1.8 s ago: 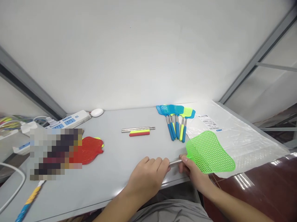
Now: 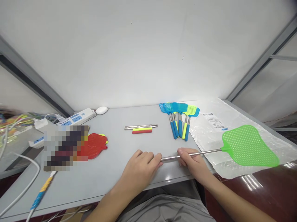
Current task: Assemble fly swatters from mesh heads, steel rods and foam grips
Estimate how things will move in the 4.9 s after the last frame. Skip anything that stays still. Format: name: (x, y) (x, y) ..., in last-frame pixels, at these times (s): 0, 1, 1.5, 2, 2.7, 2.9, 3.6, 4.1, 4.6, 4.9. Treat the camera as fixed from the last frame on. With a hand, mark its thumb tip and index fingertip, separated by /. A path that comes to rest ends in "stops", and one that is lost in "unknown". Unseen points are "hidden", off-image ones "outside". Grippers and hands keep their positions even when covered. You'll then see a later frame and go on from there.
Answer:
green telescopic fly swatter: (200, 154) (185, 159) (220, 132) (211, 168) (196, 168) (190, 173) (188, 165) (148, 170) (137, 168) (141, 168)
left hand: (159, 161)/(159, 159) (63, 156)/(67, 157) (66, 149)/(72, 138) unknown
right hand: (179, 149)/(187, 164) (238, 144)/(252, 172) (237, 114)/(246, 138) (204, 140)/(213, 166) (172, 156)/(177, 175) (179, 157)/(187, 177) (194, 149)/(198, 168) (169, 159)/(171, 177) (207, 150)/(214, 171) (223, 143)/(225, 163)

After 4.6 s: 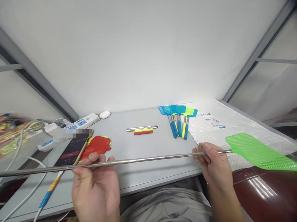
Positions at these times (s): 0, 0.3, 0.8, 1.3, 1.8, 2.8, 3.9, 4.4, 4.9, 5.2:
green telescopic fly swatter: (139, 160) (143, 159) (184, 154) (178, 147) (188, 145) (206, 144) (220, 145) (220, 151) (208, 150) (210, 150)
left hand: (77, 164)/(87, 163) (78, 165)/(89, 162) (142, 152)/(146, 150) (138, 149)/(146, 146) (118, 156)/(124, 153) (143, 149)/(150, 148) (152, 151)/(155, 150) (155, 151)/(158, 150) (119, 147)/(123, 147) (120, 148)/(124, 149)
right hand: (203, 143)/(211, 163) (217, 136)/(221, 155) (195, 145)/(198, 160) (191, 143)/(189, 144) (201, 138)/(197, 137) (195, 143)/(193, 141) (186, 147)/(190, 147) (178, 154)/(183, 151) (182, 151)/(187, 149) (184, 150)/(189, 149)

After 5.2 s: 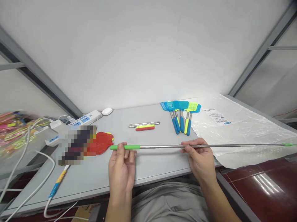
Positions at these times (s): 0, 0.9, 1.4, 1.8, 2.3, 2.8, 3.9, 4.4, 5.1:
green telescopic fly swatter: (213, 146) (216, 146) (224, 151) (223, 155) (214, 142) (186, 143) (205, 146) (176, 144) (174, 144)
left hand: (121, 144)/(125, 144) (132, 145)/(137, 146) (147, 145)/(152, 148) (133, 143)/(140, 147) (121, 147)/(130, 148) (94, 152)/(102, 152) (131, 147)/(137, 149) (107, 147)/(112, 148) (115, 145)/(123, 143)
right hand: (186, 146)/(191, 145) (186, 147)/(192, 146) (180, 151)/(188, 150) (177, 153)/(180, 151) (190, 144)/(190, 143) (189, 141)/(191, 138) (180, 149)/(185, 146) (195, 139)/(189, 140) (199, 138)/(190, 137)

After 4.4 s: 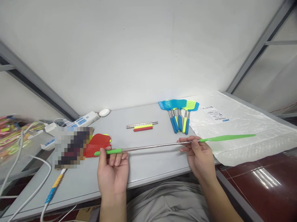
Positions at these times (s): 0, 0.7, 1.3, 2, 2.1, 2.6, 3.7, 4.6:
green telescopic fly swatter: (174, 144) (171, 144) (183, 143) (169, 145) (170, 145) (171, 143) (189, 138) (188, 105)
left hand: (104, 149)/(109, 150) (112, 147)/(119, 145) (136, 145)/(142, 144) (123, 147)/(128, 149) (123, 147)/(128, 149) (137, 144)/(143, 145) (163, 155)/(166, 151) (180, 111)/(178, 113)
right hand: (193, 138)/(187, 139) (197, 137)/(188, 136) (192, 139)/(181, 138) (200, 138)/(186, 133) (199, 138)/(186, 133) (190, 138)/(177, 133) (190, 138)/(185, 133) (187, 143)/(184, 137)

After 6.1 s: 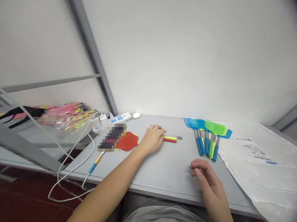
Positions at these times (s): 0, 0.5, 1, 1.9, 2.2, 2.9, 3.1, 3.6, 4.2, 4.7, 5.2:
red foam grip: (169, 140) (169, 140) (171, 142) (178, 150) (181, 153) (175, 139) (163, 130) (163, 134) (165, 142) stops
yellow foam grip: (169, 138) (169, 138) (169, 138) (174, 143) (175, 146) (175, 146) (173, 147) (171, 159) (168, 163) (168, 164) (169, 166)
steel rod: (168, 137) (168, 137) (168, 136) (170, 140) (170, 141) (171, 145) (169, 145) (169, 155) (168, 162) stops
left hand: (163, 134)/(166, 133) (160, 134)/(164, 135) (164, 135)/(165, 136) (171, 144)/(173, 142) (175, 152)/(175, 144) (172, 140)/(171, 140) (161, 131)/(160, 133) (163, 135)/(160, 135) (167, 143)/(164, 143) (167, 144)/(167, 135) (164, 140)/(164, 137)
right hand: (197, 170)/(193, 166) (193, 171)/(189, 169) (193, 171)/(189, 171) (193, 172)/(190, 174) (193, 172)/(190, 174) (186, 170)/(183, 164) (175, 164)/(176, 150) (171, 159)/(170, 156) (167, 163)/(170, 166) (166, 165)/(169, 168) (168, 166)/(170, 171)

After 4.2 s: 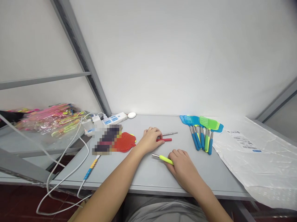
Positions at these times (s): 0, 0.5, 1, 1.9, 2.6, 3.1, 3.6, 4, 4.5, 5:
yellow foam grip: (168, 160) (168, 161) (170, 164) (170, 165) (169, 165) (170, 166) (169, 166) (174, 161) (169, 162) (195, 157)
red mesh swatter head: (124, 142) (124, 142) (124, 142) (126, 142) (143, 149) (142, 131) stops
yellow mesh swatter head: hidden hidden hidden (119, 143) (119, 143) (119, 143) (122, 147) (156, 164) (153, 153) (154, 155)
left hand: (165, 141)/(162, 141) (165, 142)/(165, 134) (162, 139)/(162, 135) (144, 148)/(140, 141) (139, 151)/(144, 146) (145, 133)/(143, 130) (138, 150)/(137, 143) (160, 162)/(162, 158) (157, 160)/(159, 159) (145, 150)/(146, 161)
right hand: (166, 161)/(170, 163) (166, 163)/(169, 165) (168, 164)/(170, 169) (167, 166)/(170, 171) (167, 166)/(170, 171) (167, 165)/(170, 171) (167, 166)/(169, 171) (172, 162)/(170, 165) (171, 162)/(166, 161) (187, 154)/(186, 160)

